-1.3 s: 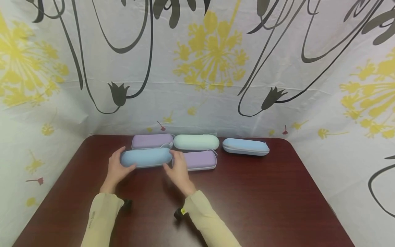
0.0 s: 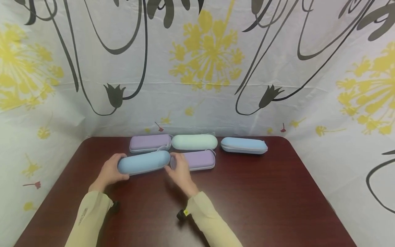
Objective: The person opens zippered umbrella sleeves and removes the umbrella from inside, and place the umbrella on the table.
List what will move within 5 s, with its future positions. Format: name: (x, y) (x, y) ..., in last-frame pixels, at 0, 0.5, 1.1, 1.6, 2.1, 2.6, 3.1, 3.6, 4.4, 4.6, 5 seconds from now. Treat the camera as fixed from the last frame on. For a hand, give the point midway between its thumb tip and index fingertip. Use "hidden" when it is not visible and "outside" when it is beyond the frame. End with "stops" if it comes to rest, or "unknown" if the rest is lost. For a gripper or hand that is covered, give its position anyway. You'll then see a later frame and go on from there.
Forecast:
light blue rounded zippered umbrella case: (144, 163) (141, 176) (145, 188) (158, 192) (175, 194) stops
left hand: (130, 166) (126, 179) (132, 189) (145, 192) (162, 194) (168, 193) (166, 193) (160, 193) stops
right hand: (172, 160) (168, 169) (171, 184) (183, 190) (198, 194) (204, 181) (199, 181) (200, 183) (211, 187) (212, 189) (214, 193)

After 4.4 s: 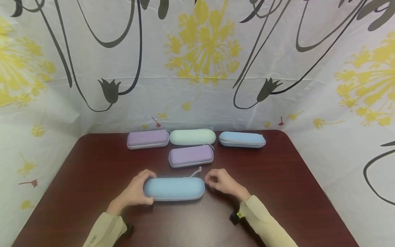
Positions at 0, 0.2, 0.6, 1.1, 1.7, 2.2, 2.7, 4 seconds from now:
left hand: (159, 188) (158, 188) (159, 189) (159, 191) (160, 196) (160, 199) (163, 205) (173, 214)
right hand: (209, 182) (210, 185) (212, 189) (212, 194) (210, 195) (205, 199) (199, 201) (194, 208)

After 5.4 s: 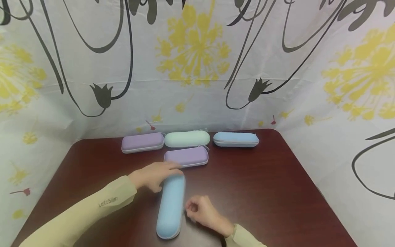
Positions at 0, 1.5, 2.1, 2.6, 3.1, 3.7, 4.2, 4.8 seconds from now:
light blue rounded zippered umbrella case: (172, 204) (177, 204) (181, 197) (183, 197) (185, 197) (184, 193) stops
left hand: (174, 179) (168, 188) (168, 189) (169, 192) (171, 193) stops
right hand: (190, 210) (205, 209) (217, 209) (218, 208) (219, 209) (218, 206) (205, 206) (199, 207)

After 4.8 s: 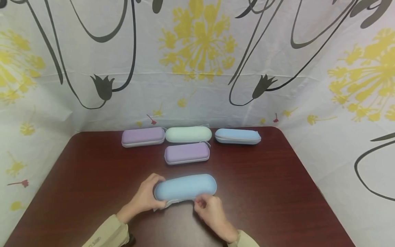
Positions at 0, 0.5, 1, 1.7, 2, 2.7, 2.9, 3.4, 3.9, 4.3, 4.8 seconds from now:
light blue rounded zippered umbrella case: (185, 188) (185, 188) (185, 188) (185, 189) (185, 190) (185, 195) (184, 197) (185, 196) (182, 197) stops
left hand: (170, 192) (170, 192) (170, 193) (170, 190) (171, 183) (181, 172) (184, 172) (179, 171) (179, 187) stops
right hand: (200, 204) (188, 206) (188, 204) (208, 186) (209, 194) (196, 216) (191, 219) (200, 196) (195, 192) (193, 192) (191, 193)

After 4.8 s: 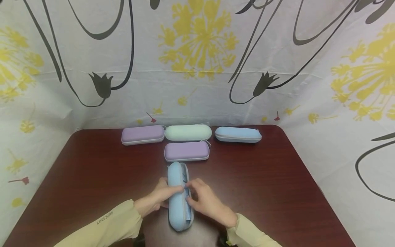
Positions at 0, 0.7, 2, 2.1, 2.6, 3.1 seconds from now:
light blue rounded zippered umbrella case: (180, 196) (178, 195) (179, 195) (179, 194) (179, 194) (171, 194)
folded light blue umbrella with dark pattern: (188, 196) (185, 196) (189, 194) (189, 194) (190, 192) (205, 187)
left hand: (179, 185) (175, 185) (176, 183) (176, 183) (176, 183) (164, 182)
right hand: (190, 192) (195, 191) (188, 177) (188, 178) (191, 175) (208, 170)

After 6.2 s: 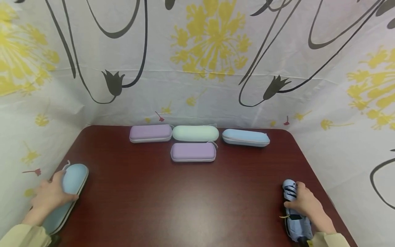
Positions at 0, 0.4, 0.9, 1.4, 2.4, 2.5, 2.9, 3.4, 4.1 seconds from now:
light blue rounded zippered umbrella case: (64, 199) (62, 198) (56, 200) (44, 202) stops
left hand: (73, 183) (69, 184) (66, 173) (93, 160) (127, 140) (127, 138) (129, 131) (132, 126) (144, 132)
right hand: (296, 194) (296, 193) (286, 181) (250, 172) (190, 155) (187, 152) (176, 140) (172, 133) (171, 133)

